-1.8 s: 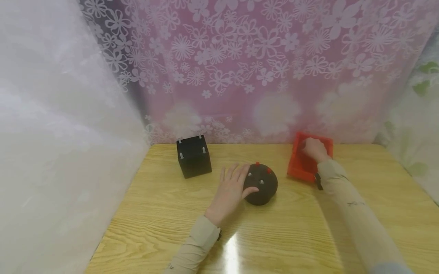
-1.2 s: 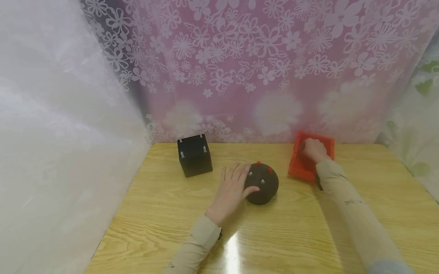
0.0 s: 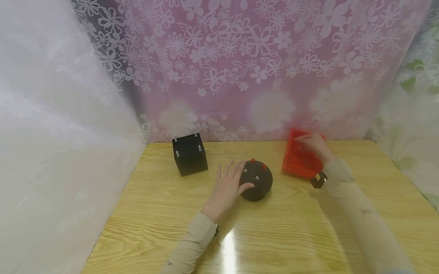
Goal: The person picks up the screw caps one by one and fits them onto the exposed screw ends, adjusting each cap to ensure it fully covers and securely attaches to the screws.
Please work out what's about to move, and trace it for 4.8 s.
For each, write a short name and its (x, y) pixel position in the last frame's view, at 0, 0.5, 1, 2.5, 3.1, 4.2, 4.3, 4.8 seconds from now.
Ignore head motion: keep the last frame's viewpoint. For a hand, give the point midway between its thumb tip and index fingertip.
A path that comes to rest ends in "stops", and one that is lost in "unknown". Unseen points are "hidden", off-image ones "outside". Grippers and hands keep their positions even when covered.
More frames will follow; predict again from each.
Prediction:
small red screw cap: (296, 141) (297, 142) (293, 141) (258, 151) (247, 163) hidden hidden (245, 169)
right hand: (301, 140) (302, 136) (296, 135) (262, 150) (251, 160) (248, 167) (248, 166) (256, 154)

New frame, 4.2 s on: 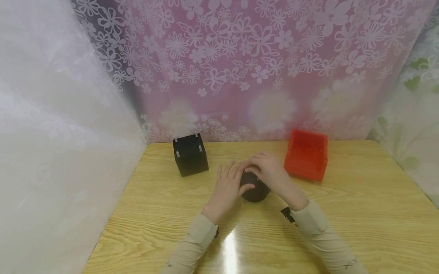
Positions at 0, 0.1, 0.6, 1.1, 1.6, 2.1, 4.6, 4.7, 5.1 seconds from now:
right hand: (249, 168) (249, 166) (257, 155) (278, 139) (303, 127) (306, 127) unknown

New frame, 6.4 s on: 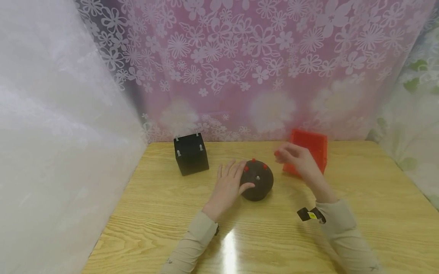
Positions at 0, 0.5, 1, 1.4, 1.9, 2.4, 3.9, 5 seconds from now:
black cylinder with screws: (257, 180) (257, 180) (257, 180) (257, 180) (257, 180) (257, 180) (257, 180) (255, 171)
small red screw cap: (246, 169) (246, 169) (246, 169) (246, 169) (246, 169) (246, 169) (247, 168) (246, 160)
small red screw cap: (277, 154) (265, 163) (257, 171) (257, 174) (256, 174) (258, 175) (258, 174) (257, 166)
right hand: (280, 151) (268, 161) (261, 171) (261, 176) (260, 176) (269, 162) (269, 177) (267, 168)

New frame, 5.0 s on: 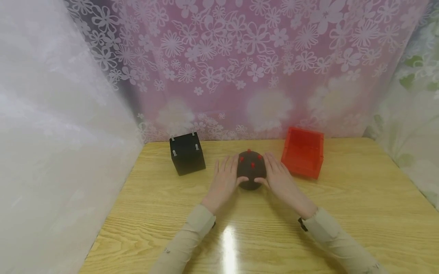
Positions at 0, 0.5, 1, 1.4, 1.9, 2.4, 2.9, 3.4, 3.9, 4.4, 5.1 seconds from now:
black cylinder with screws: (251, 170) (251, 166) (250, 162) (249, 158) (249, 154) (249, 152) stops
small red screw cap: (242, 159) (242, 155) (241, 150) (241, 147) (241, 142) stops
small red screw cap: (253, 164) (252, 160) (251, 155) (252, 151) (251, 147) (251, 145) stops
left hand: (247, 166) (247, 161) (247, 157) (247, 153) (247, 149) (246, 147) (246, 145) (240, 147) (223, 147) (187, 143) (184, 150)
right hand: (264, 167) (263, 162) (263, 158) (262, 154) (261, 151) (262, 148) (262, 147) (263, 146) (239, 149) (212, 147) (198, 148)

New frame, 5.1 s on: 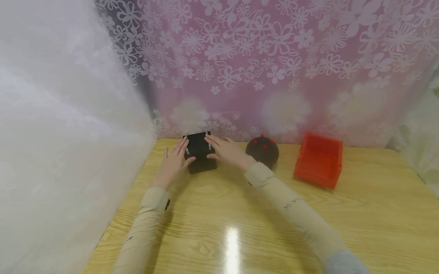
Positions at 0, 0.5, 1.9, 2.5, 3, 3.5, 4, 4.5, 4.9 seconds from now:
black cube with screws: (200, 152) (200, 153) (206, 159) (210, 162) (214, 166) (218, 168) (221, 171) (224, 172) (227, 175)
left hand: (197, 149) (197, 149) (202, 156) (206, 159) (210, 162) (214, 164) (218, 167) (220, 168) (222, 170)
right hand: (212, 148) (212, 148) (218, 155) (222, 159) (227, 162) (231, 165) (235, 168) (238, 170) (241, 171)

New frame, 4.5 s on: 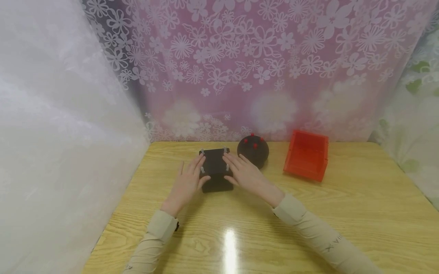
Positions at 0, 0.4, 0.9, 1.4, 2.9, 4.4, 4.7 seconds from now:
black cube with screws: (216, 170) (219, 172) (222, 173) (227, 176) (245, 177) (254, 178) (254, 178)
left hand: (212, 167) (214, 169) (217, 170) (223, 172) (241, 174) (252, 174) (253, 173)
right hand: (229, 167) (232, 169) (235, 171) (241, 174) (259, 176) (269, 176) (268, 176)

